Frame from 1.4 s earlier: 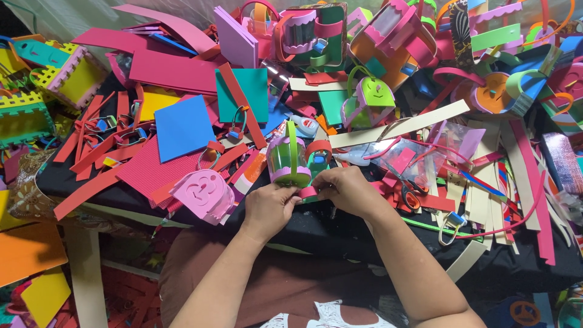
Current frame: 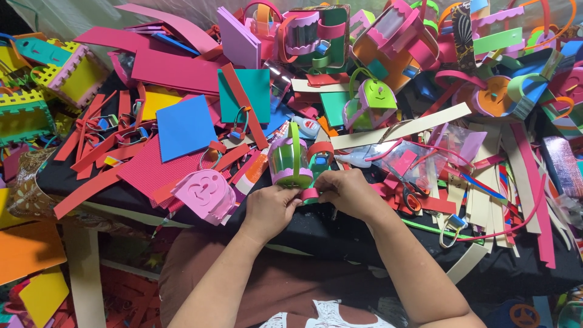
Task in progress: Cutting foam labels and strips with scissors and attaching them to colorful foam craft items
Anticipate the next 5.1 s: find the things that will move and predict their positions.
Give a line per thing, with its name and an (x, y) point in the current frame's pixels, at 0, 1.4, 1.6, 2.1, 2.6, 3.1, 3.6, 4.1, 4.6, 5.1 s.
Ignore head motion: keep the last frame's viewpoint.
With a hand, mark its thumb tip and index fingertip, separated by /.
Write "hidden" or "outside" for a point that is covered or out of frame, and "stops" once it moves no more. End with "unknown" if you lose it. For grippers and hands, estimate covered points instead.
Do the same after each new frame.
short pink foam strip: (309, 193) (308, 183) (308, 184) (298, 176) (278, 177) (275, 172) (281, 174) (282, 175) (282, 171) (285, 164)
small white glue bottle: (357, 159) (351, 160) (355, 160) (376, 168) (362, 171) (360, 172) (358, 174) (358, 175) (361, 154) (369, 130)
left hand: (298, 200)/(302, 191) (312, 206)/(306, 202) (308, 205)/(302, 199) (305, 200)/(302, 193) (293, 189)/(292, 182) (283, 182)/(287, 179) (286, 181)/(291, 178) (287, 183)/(291, 179) (285, 181)/(289, 175) (289, 170)/(292, 163)
right hand: (319, 201)/(317, 191) (367, 163)/(363, 158) (372, 166)/(370, 164) (381, 178)/(378, 171) (373, 167)/(361, 160) (375, 170)/(366, 159) (372, 176)/(362, 162) (371, 172)/(362, 162) (377, 147)/(365, 140) (388, 121)/(373, 115)

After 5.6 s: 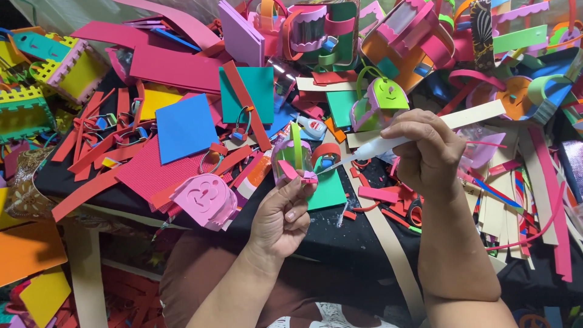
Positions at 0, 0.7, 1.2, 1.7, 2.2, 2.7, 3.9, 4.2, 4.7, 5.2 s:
short pink foam strip: (292, 173) (292, 172) (291, 173) (289, 177) (292, 178) (293, 177) (292, 177) (291, 178) (288, 180) (303, 186)
small white glue bottle: (378, 147) (377, 149) (379, 148) (382, 147) (383, 148) (382, 149) (383, 148) (385, 146) (418, 103) (376, 167)
left hand: (297, 182)/(301, 174) (298, 180)/(299, 174) (298, 181)/(297, 173) (293, 178)/(299, 175) (297, 180)/(305, 181) (298, 180)/(305, 182) (297, 179)/(304, 180) (296, 179)/(303, 180) (299, 184)/(297, 180) (313, 192)/(308, 173)
right hand: (403, 135)/(383, 130) (398, 143)/(381, 134) (404, 133)/(383, 133) (412, 129)/(388, 129) (409, 137)/(388, 133) (410, 133)/(388, 133) (409, 131)/(388, 132) (409, 130)/(391, 129) (424, 116)/(415, 93) (368, 176)/(379, 169)

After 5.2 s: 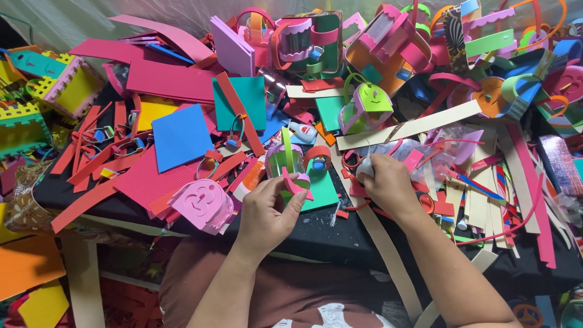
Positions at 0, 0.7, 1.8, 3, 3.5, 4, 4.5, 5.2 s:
short pink foam strip: (294, 187) (316, 187) (307, 203) stops
left hand: (304, 192)/(299, 175) (308, 201)/(310, 180) (305, 211)/(309, 199) (299, 203)/(302, 196) stops
right hand: (358, 177)/(368, 170) (371, 165)/(383, 149) (312, 201)/(305, 198) stops

